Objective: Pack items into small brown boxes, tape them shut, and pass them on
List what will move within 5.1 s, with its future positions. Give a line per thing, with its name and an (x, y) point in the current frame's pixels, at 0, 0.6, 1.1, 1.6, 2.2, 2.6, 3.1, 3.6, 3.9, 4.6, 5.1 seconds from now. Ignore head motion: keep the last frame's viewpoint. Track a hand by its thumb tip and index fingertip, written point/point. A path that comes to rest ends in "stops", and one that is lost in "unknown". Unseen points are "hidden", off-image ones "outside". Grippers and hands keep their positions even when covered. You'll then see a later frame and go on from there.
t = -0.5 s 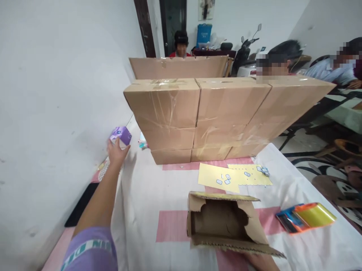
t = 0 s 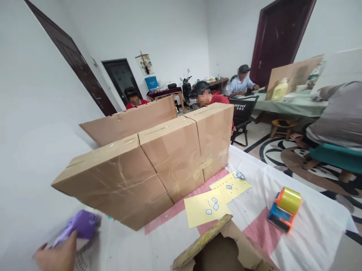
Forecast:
small brown cardboard box: (225, 266) (215, 266) outside outside (208, 256) (210, 264) (207, 259) (208, 267) (205, 262) (202, 262) (199, 253)
purple tissue pack: (93, 249) outside outside (221, 265) (217, 257) (218, 248) (211, 255) (214, 269) (213, 249) (210, 263) (197, 236)

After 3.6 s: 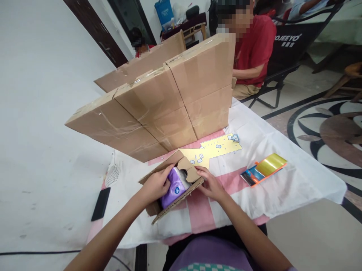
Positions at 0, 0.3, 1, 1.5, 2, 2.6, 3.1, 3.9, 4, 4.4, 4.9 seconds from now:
small brown cardboard box: (173, 187) (171, 184) (172, 184) (171, 180) (172, 182) (174, 179) (172, 184) (179, 184) stops
purple tissue pack: (174, 188) (179, 180) (178, 186) (180, 172) (174, 186) (173, 182) (173, 185) hidden hidden hidden hidden
left hand: (168, 179)/(175, 164) (178, 184)/(177, 168) (178, 186)/(182, 183) (175, 184)/(188, 182) (170, 191)/(180, 186) (164, 189)/(172, 180) unknown
right hand: (197, 184)/(196, 172) (197, 184)/(196, 171) (196, 186)/(195, 172) (195, 186)/(194, 173) (195, 187)/(194, 173) (196, 186)/(193, 173) (196, 184)/(194, 174) (195, 173)/(195, 160) (195, 174)/(196, 160) (197, 182)/(196, 169) (199, 184)/(198, 168)

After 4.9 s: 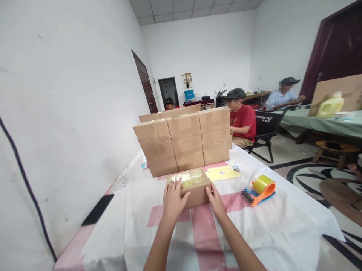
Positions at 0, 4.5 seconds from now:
left hand: (186, 191)/(182, 180) (187, 202)/(185, 199)
right hand: (206, 187)/(206, 178) (210, 193)/(203, 187)

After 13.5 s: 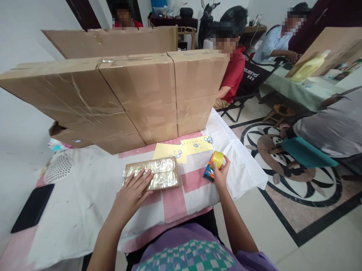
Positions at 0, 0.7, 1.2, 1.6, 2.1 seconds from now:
small brown cardboard box: (153, 175) (148, 181) stops
left hand: (151, 190)/(154, 174) (146, 196)/(148, 180) (147, 195)/(148, 179) (146, 195)/(148, 179) (147, 192)/(149, 177)
right hand: (213, 161)/(222, 156) (180, 153)/(178, 150) (171, 157)/(172, 155) (172, 155)/(170, 156) (169, 156)/(169, 156)

